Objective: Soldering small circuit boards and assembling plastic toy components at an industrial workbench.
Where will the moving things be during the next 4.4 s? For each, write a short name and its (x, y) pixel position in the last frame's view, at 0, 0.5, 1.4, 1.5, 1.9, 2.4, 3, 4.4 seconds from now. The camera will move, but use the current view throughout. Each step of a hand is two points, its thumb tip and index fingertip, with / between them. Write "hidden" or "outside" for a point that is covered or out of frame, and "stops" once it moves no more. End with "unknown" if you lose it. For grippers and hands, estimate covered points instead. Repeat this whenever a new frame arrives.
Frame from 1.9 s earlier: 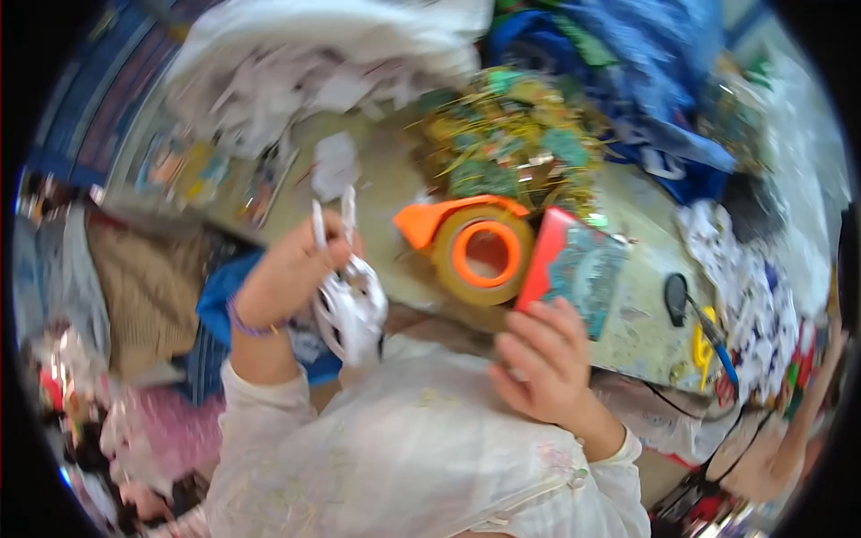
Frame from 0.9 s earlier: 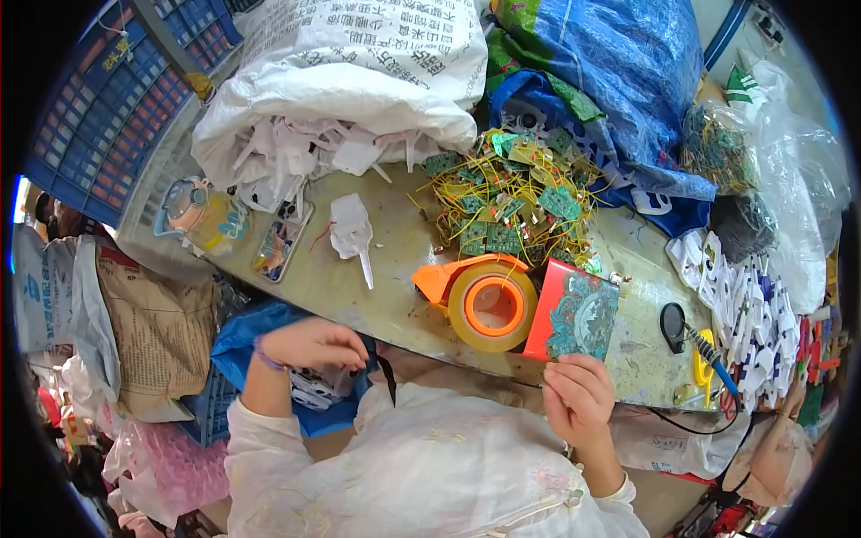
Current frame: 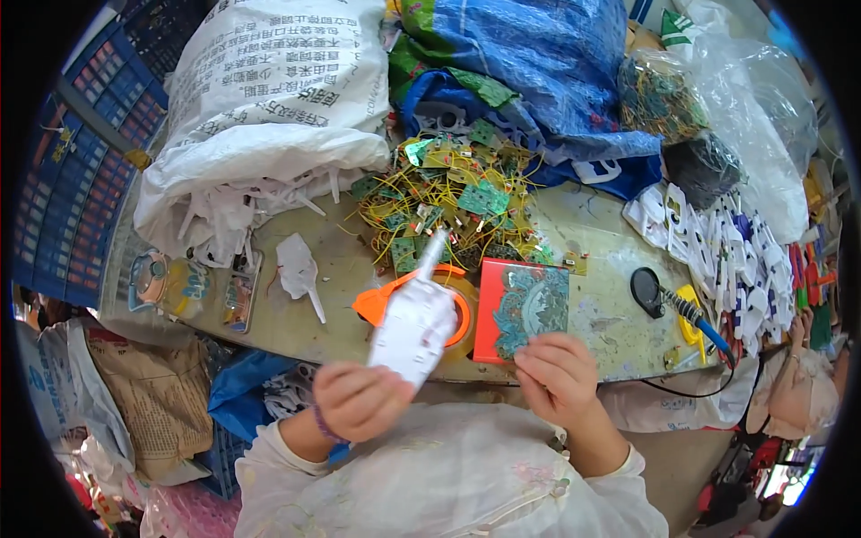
white toy back shell with antenna: (412, 330) (432, 338) (450, 326) stops
small green circuit board with yellow wires: hidden hidden (504, 161) (508, 157) (494, 163) (484, 202) (512, 261) (520, 310)
left hand: (393, 390)/(409, 392) (425, 396)/(438, 396) (432, 343)/(428, 323) (429, 321)/(436, 311) (474, 191)/(457, 148) (455, 193)/(449, 164) (479, 258)/(496, 244) (482, 309)/(479, 304)
right hand: (520, 368)/(521, 356) (481, 219)/(485, 186) (516, 158)/(509, 159) (522, 152)/(512, 152) (525, 157)/(512, 158) (522, 180)/(518, 166) (528, 276)/(534, 253) (539, 304)/(545, 292)

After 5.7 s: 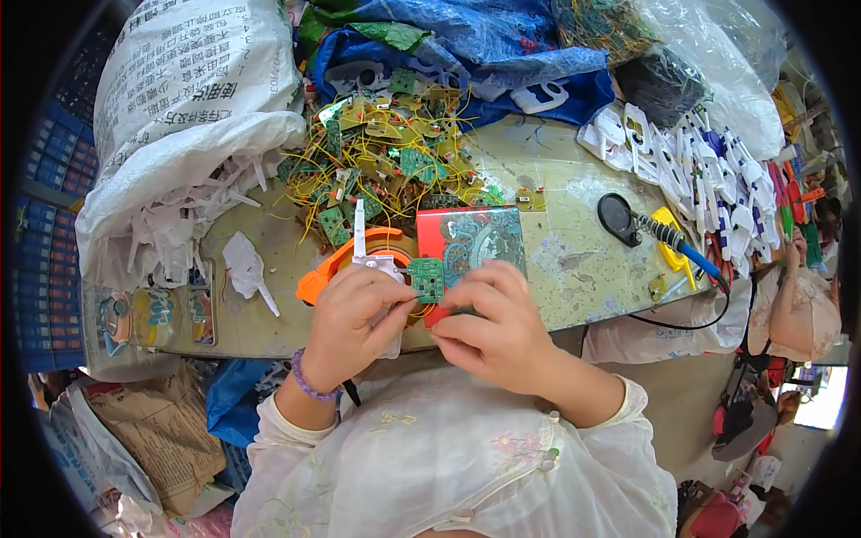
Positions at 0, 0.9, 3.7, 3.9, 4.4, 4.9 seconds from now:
white toy back shell with antenna: (381, 296) (389, 313) (387, 276) (382, 270) (384, 275) (378, 272)
blue-handled soldering iron: (683, 247) (683, 247) (683, 247) (683, 247) (683, 248) (741, 317)
left hand: (408, 307)/(409, 294) (406, 306)/(406, 292) (414, 303)/(411, 298) (410, 304)/(406, 299) (420, 305)/(421, 297) (423, 313)/(419, 311)
right hand: (444, 337)/(445, 328) (423, 284)/(419, 260) (449, 293)/(454, 263) (623, 254)/(636, 253) (702, 247)/(692, 239) (761, 342)/(758, 336)

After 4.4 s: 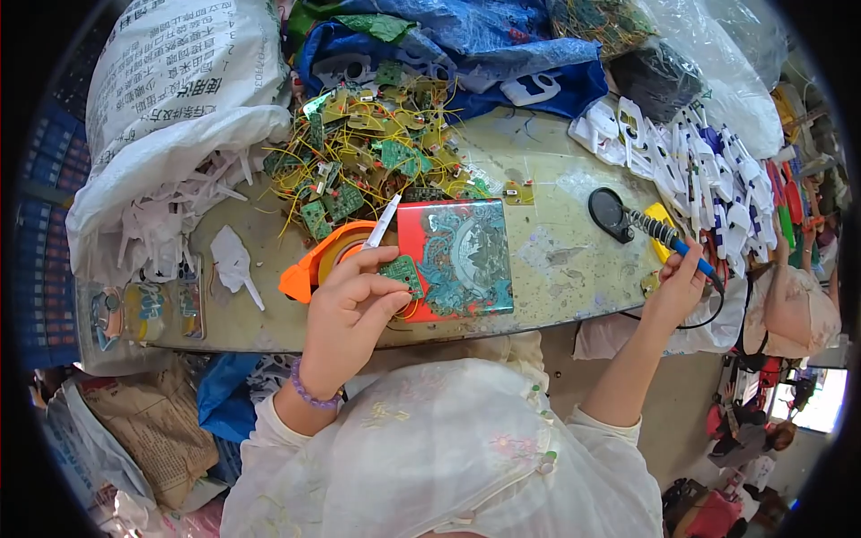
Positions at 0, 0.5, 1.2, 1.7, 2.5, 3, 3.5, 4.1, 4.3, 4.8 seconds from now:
blue-handled soldering iron: (678, 245) (737, 318) (554, 338) (539, 338) (536, 331) (564, 326) (471, 246) (437, 240) stops
left hand: (401, 300)/(403, 291) (405, 307)/(400, 305) (406, 315)/(400, 311) (405, 317)/(402, 314) (405, 317)/(402, 314) (407, 318)/(400, 314) (406, 310)/(404, 305) (402, 343)/(397, 328) (401, 328)/(405, 314) (405, 316)/(409, 299)
right hand: (698, 245)/(687, 236) (757, 345)/(754, 339) (609, 382)/(598, 340) (588, 379)/(575, 342) (589, 366)/(573, 334) (623, 355)/(600, 327) (466, 315)/(455, 292) (456, 309)/(427, 293) (456, 309)/(425, 294) (450, 308)/(421, 282)

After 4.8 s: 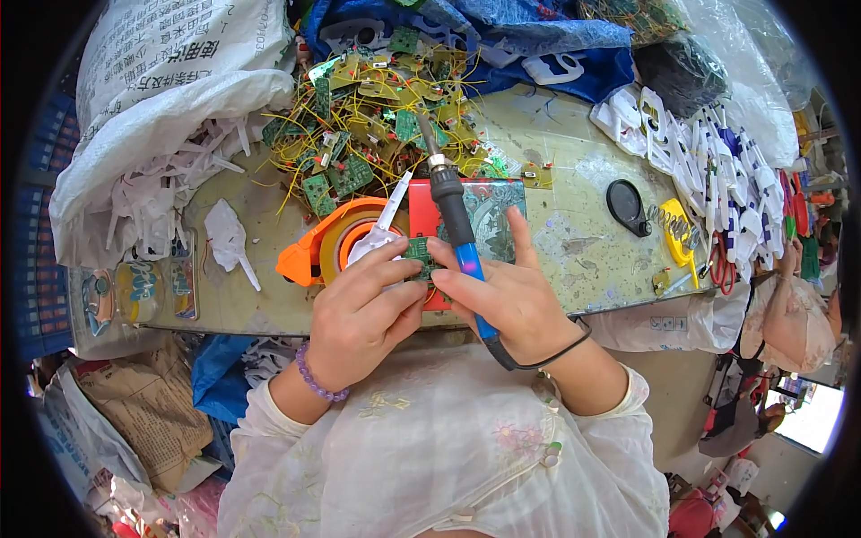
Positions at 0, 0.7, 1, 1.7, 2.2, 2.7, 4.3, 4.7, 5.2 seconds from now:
white toy back shell with antenna: (371, 252) (369, 252) (368, 252) (366, 257) (368, 255) (371, 254) (365, 257) (365, 287) (359, 298)
small green circuit board with yellow wires: (421, 258) (424, 262) (424, 262) (425, 263) (426, 262) (430, 261) (410, 260) (389, 233) (375, 300)
blue-handled soldering iron: (459, 229) (624, 264) (602, 355) (556, 350) (556, 343) (627, 329) (700, 249) stops
left hand: (413, 303)/(420, 286) (412, 303)/(419, 288) (415, 301)/(419, 289) (417, 303)/(419, 289) (417, 304)/(421, 290) (419, 305)/(424, 289) (414, 303)/(411, 282) (345, 289)/(347, 280) (375, 243)/(388, 236)
right hand: (463, 298)/(436, 270) (647, 371)/(649, 304) (673, 421)/(635, 378) (623, 412)/(592, 364) (622, 393)/(591, 356) (695, 388)/(664, 352) (432, 253)/(437, 245) (409, 227)/(417, 225) (418, 319)/(408, 309)

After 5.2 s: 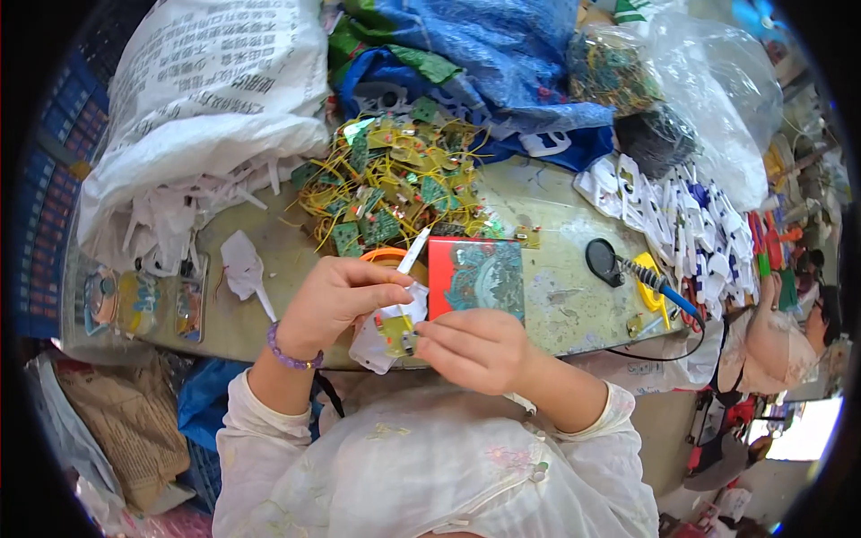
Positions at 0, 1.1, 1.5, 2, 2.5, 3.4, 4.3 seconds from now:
white toy back shell with antenna: (385, 330) (397, 319) (403, 324) (407, 305) stops
small green circuit board with yellow wires: (398, 332) hidden hidden (404, 268) (404, 268) hidden hidden
white toy front shell with speaker: hidden (535, 248) (498, 298) (476, 298) (475, 297) (472, 298) (466, 311)
left hand: (400, 285)/(408, 280) (389, 284)/(391, 272) (420, 300)/(417, 286) (444, 314)/(445, 297) (449, 319)/(454, 303) (428, 307)/(431, 296) (419, 309)/(427, 298)
right hand: (433, 350)/(428, 339) (547, 281)/(558, 223) (532, 346)/(529, 283) (495, 325)/(503, 304) (478, 333)/(475, 320) (468, 338)/(489, 292) (666, 285)/(681, 295)

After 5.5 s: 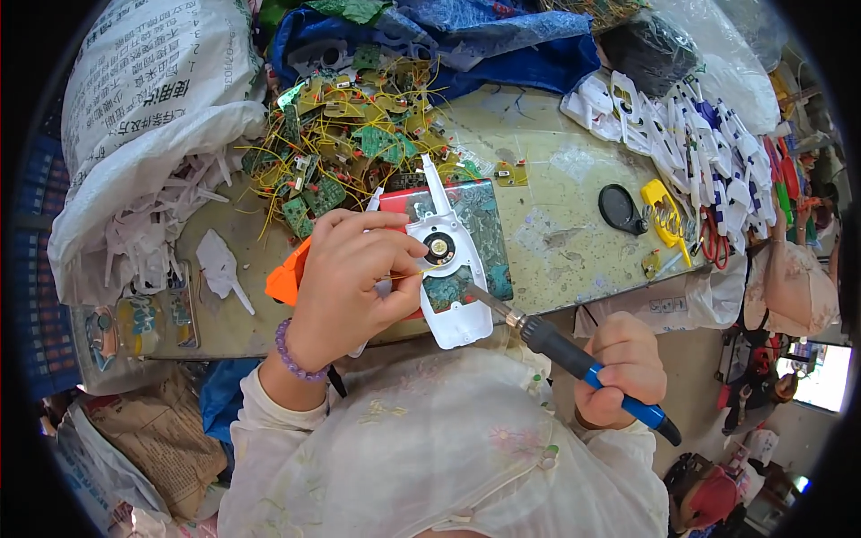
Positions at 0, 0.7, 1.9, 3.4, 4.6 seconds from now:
blue-handled soldering iron: (570, 358) (543, 342) (578, 347) (591, 331) (555, 335)
right hand: (599, 415)/(606, 371) (547, 385)/(567, 367) (605, 392)/(610, 364) (617, 366)/(617, 339) (561, 368)/(576, 352)

